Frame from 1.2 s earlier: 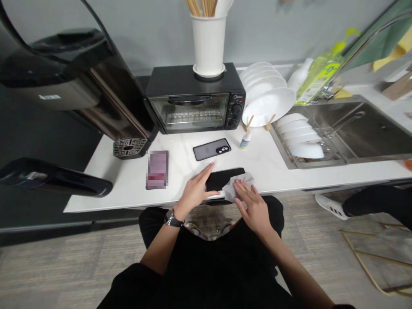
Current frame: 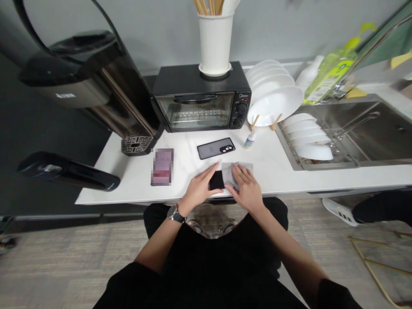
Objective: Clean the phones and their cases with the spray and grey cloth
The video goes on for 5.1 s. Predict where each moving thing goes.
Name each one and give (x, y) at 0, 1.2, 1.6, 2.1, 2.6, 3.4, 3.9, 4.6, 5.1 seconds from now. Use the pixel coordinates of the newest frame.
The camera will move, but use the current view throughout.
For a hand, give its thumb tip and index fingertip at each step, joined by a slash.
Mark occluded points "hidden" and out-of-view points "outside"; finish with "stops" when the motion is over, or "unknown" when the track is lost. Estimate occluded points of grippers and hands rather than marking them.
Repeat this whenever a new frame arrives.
black smartphone: (220, 179) (234, 177) (225, 178) (233, 176) (220, 178) (218, 179) (234, 176) stops
grey cloth: (236, 173) (221, 182) (241, 175) (225, 184) (233, 173) (233, 175) (220, 181) (217, 182) (219, 175)
left hand: (221, 191)/(219, 163) (213, 185)/(217, 163) (221, 191)/(218, 163) (213, 187)/(217, 163) (221, 190)/(218, 162) (221, 190)/(218, 162) (215, 187)/(217, 162) (213, 186)/(216, 161) (217, 187)/(217, 162)
right hand: (226, 185)/(230, 167) (208, 203)/(209, 183) (238, 182)/(241, 167) (220, 202)/(219, 184) (230, 178)/(235, 164) (237, 182)/(240, 168) (215, 201)/(214, 184) (206, 200)/(207, 182) (208, 191)/(213, 172)

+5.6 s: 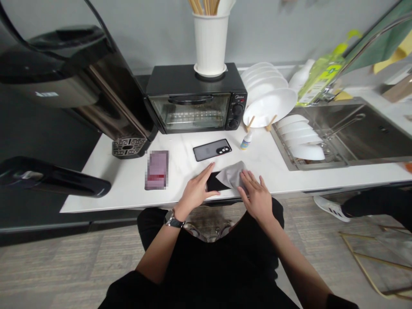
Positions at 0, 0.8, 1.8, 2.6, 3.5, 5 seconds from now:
black smartphone: (218, 182) (220, 181) (232, 178) (240, 176) (234, 177) (216, 182)
grey cloth: (233, 176) (233, 171) (212, 182) (222, 180) (218, 175) (232, 179)
right hand: (239, 188)/(239, 173) (229, 184)/(234, 169) (208, 205)/(209, 185) (227, 198)/(228, 178) (207, 198)/(213, 176) (236, 194)/(238, 175)

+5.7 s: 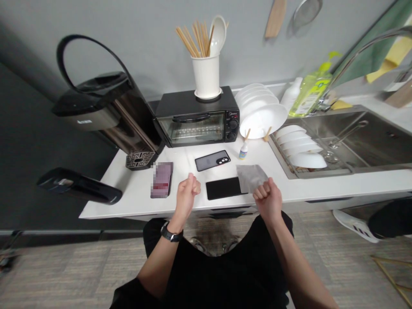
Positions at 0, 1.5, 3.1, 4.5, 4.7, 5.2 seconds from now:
black smartphone: (226, 187) (219, 188) (217, 185) (226, 182) stops
black-rimmed phone case: (212, 160) (224, 187) hidden hidden hidden hidden
grey cloth: (252, 178) (257, 178) (257, 178) (209, 180) (210, 187) (209, 185)
left hand: (195, 173)/(194, 192) (214, 200)/(216, 188) (201, 188)/(203, 181) (209, 197)/(205, 181) stops
right hand: (269, 178)/(270, 196) (235, 193)/(237, 174) unknown

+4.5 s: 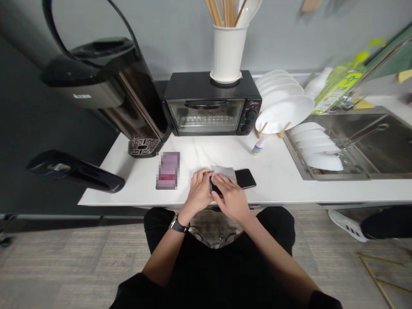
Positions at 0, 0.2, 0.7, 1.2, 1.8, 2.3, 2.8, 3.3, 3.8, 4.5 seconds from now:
black smartphone: (239, 179) (237, 179) (237, 179) (226, 179) (231, 175) (225, 177) (228, 183) (226, 151) stops
grey cloth: (223, 175) (223, 183) (222, 180) (239, 170) (217, 177) (245, 165) (253, 166) (264, 169) (245, 172) (228, 183)
left hand: (218, 192)/(216, 175) (218, 192)/(216, 175) (218, 192)/(215, 175) (221, 191)/(216, 173) (217, 186)/(214, 172) (221, 189)/(214, 172) (223, 204)/(229, 186) (236, 168)/(236, 155) (240, 174)/(235, 177) (222, 176)/(221, 178)
right hand: (215, 193)/(213, 179) (220, 204)/(216, 188) (214, 203)/(213, 181) (223, 192)/(225, 172) (213, 201)/(216, 178) (222, 191)/(223, 173) (254, 176)/(248, 169) (262, 171)/(262, 171) (250, 173)/(247, 174) (241, 176)/(238, 175)

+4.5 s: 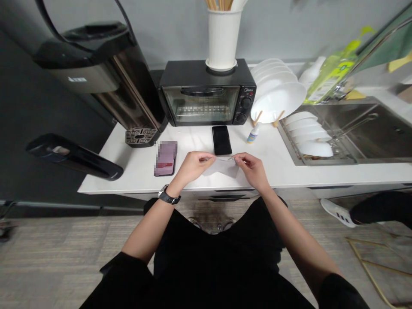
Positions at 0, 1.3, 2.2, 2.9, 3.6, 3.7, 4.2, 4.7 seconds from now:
grey cloth: (223, 166) (222, 179) (222, 173) (222, 173) (220, 166) stops
small white spray bottle: (254, 134) (254, 134) (254, 134) (254, 134) (254, 134) (254, 134) (243, 131) (237, 132)
left hand: (217, 159)/(216, 163) (209, 194)/(213, 192) (208, 172)/(205, 175) (207, 165)/(203, 166) (222, 189)/(224, 167) (225, 189)/(227, 167) (204, 174)/(206, 159) (162, 164)/(154, 149)
right hand: (234, 160)/(232, 160) (240, 195)/(236, 193) (238, 171)/(233, 169) (235, 162)/(234, 158) (228, 182)/(227, 162) (241, 167)/(241, 157) (236, 137)/(240, 129) (254, 130)/(253, 136)

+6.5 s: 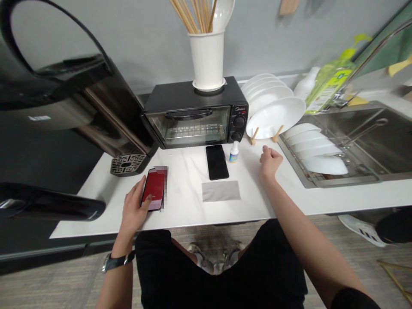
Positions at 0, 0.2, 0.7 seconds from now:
right hand: (265, 144)/(268, 158) (263, 145)/(266, 158) (260, 149)/(263, 147)

